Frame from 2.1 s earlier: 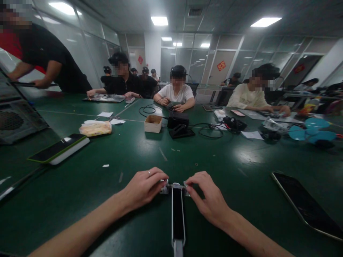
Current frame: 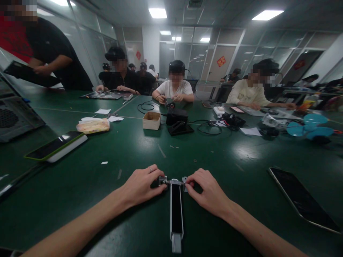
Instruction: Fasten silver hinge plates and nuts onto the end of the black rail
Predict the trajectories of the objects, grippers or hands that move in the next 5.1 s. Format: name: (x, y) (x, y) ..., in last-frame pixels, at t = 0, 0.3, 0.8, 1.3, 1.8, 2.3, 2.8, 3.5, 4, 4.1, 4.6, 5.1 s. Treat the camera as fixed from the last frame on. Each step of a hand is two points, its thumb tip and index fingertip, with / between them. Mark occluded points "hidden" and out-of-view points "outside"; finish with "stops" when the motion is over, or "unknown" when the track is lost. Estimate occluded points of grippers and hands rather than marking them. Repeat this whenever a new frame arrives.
left hand: (163, 185)/(163, 179) (164, 187)/(164, 183) (163, 186)/(164, 182) (163, 187)/(164, 182) (163, 185)/(164, 183) (162, 185)/(163, 185) (163, 186)/(162, 186) (163, 188)/(162, 184) (159, 187)/(157, 185) (156, 187)/(156, 186) (153, 186)/(155, 184) (152, 187)/(153, 186)
right hand: (189, 185)/(187, 186) (188, 185)/(186, 186) (188, 185)/(186, 186) (188, 185)/(186, 185) (196, 161)/(193, 160) (179, 164)/(176, 166) (170, 179)/(171, 182) (172, 178)/(171, 182) (167, 180)/(164, 184) (166, 181)/(162, 186) (161, 185)/(163, 187) (162, 185)/(164, 185)

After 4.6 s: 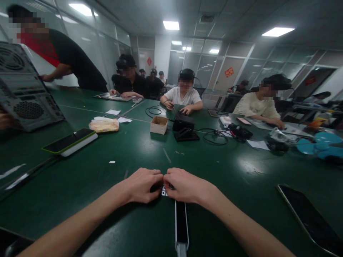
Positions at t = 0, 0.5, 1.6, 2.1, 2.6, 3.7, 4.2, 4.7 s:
left hand: (158, 190)/(160, 188) (157, 191)/(158, 190) (165, 188)/(168, 184) (165, 186)/(171, 185) (163, 188)/(170, 188) (167, 191)/(170, 189) stops
right hand: (167, 190)/(169, 192) (168, 190)/(170, 190) (193, 171)/(191, 171) (202, 184)/(198, 184) (198, 189)/(193, 191) (194, 193)/(190, 193) stops

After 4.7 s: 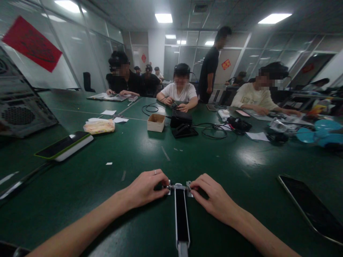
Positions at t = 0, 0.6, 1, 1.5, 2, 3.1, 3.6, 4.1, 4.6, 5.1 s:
black rail with silver frame: (182, 217) (182, 217) (182, 217) (182, 217) (182, 217) (182, 217) (182, 217) (176, 222) (202, 197) (254, 158)
silver hinge plate: (168, 188) (167, 188) (167, 188) (167, 189) (167, 190) (167, 191) (164, 192) (164, 191) (184, 171) (239, 150)
left hand: (166, 191)/(167, 187) (166, 191)/(168, 187) (167, 190)/(168, 186) (166, 191)/(168, 187) (166, 190)/(168, 188) (165, 193)/(167, 190) (163, 185)/(162, 187) (162, 181)/(159, 183) (158, 173)/(156, 177) (158, 174)/(155, 179)
right hand: (194, 191)/(190, 190) (194, 191)/(189, 189) (194, 191)/(189, 189) (194, 190)/(190, 191) (192, 190)/(189, 190) (190, 189)/(188, 191) (198, 179)/(194, 183) (172, 205)/(178, 200) (198, 182)/(205, 182) (249, 151)/(255, 154)

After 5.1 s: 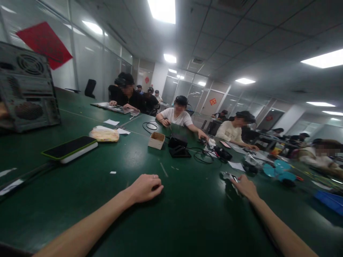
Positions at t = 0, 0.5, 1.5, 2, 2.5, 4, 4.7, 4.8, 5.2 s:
black rail with silver frame: (236, 183) (234, 177) (230, 175) (231, 175) (231, 175) (240, 184) stops
right hand: (232, 177)/(236, 180) (228, 174)/(228, 173) (228, 172)/(229, 172) (229, 174)/(231, 174) (230, 174)/(230, 175) (231, 178)/(239, 176) (232, 177)/(242, 176) stops

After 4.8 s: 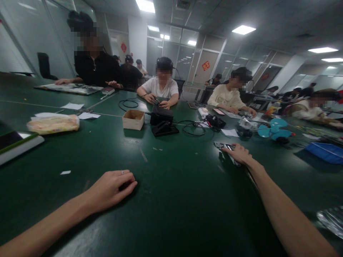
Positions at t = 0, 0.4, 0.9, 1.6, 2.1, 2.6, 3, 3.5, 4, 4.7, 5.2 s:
black rail with silver frame: (232, 153) (233, 153) (233, 153) (233, 153) (233, 153) (232, 153) (232, 153) (232, 154) (231, 150) (230, 148) (226, 148)
silver hinge plate: (218, 146) (219, 146) (218, 146) (219, 145) (219, 146) (219, 145) (218, 145) (219, 146) (216, 144) (213, 144) (211, 145)
right hand: (223, 147)/(233, 145) (223, 147)/(234, 145) (223, 147)/(234, 146) (223, 146)/(234, 144) (223, 147)/(234, 145) (224, 147)/(234, 145) (222, 147)/(233, 146) (224, 150)/(232, 153) (222, 147)/(230, 151) (224, 146)/(231, 148) (221, 148)/(226, 145)

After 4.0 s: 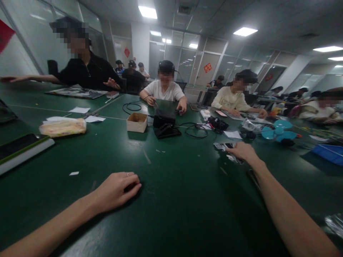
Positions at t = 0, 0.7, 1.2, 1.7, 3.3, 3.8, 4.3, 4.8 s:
black rail with silver frame: (234, 152) (233, 149) (229, 150) (225, 148) hidden (240, 151) (209, 171) (160, 203)
silver hinge plate: (219, 146) (215, 146) (213, 147) stops
silver hinge plate: hidden hidden (226, 142) hidden (224, 151) stops
left hand: (139, 185)/(137, 189) (139, 185)/(137, 189) (138, 187)/(136, 191) (138, 185)/(136, 190) (139, 186)/(137, 191) (139, 187)/(136, 191) (138, 189)/(135, 192) (143, 198)/(141, 195)
right hand: (225, 148)/(233, 152) (227, 148)/(234, 150) (224, 150)/(229, 147) (224, 150)/(230, 146) unknown

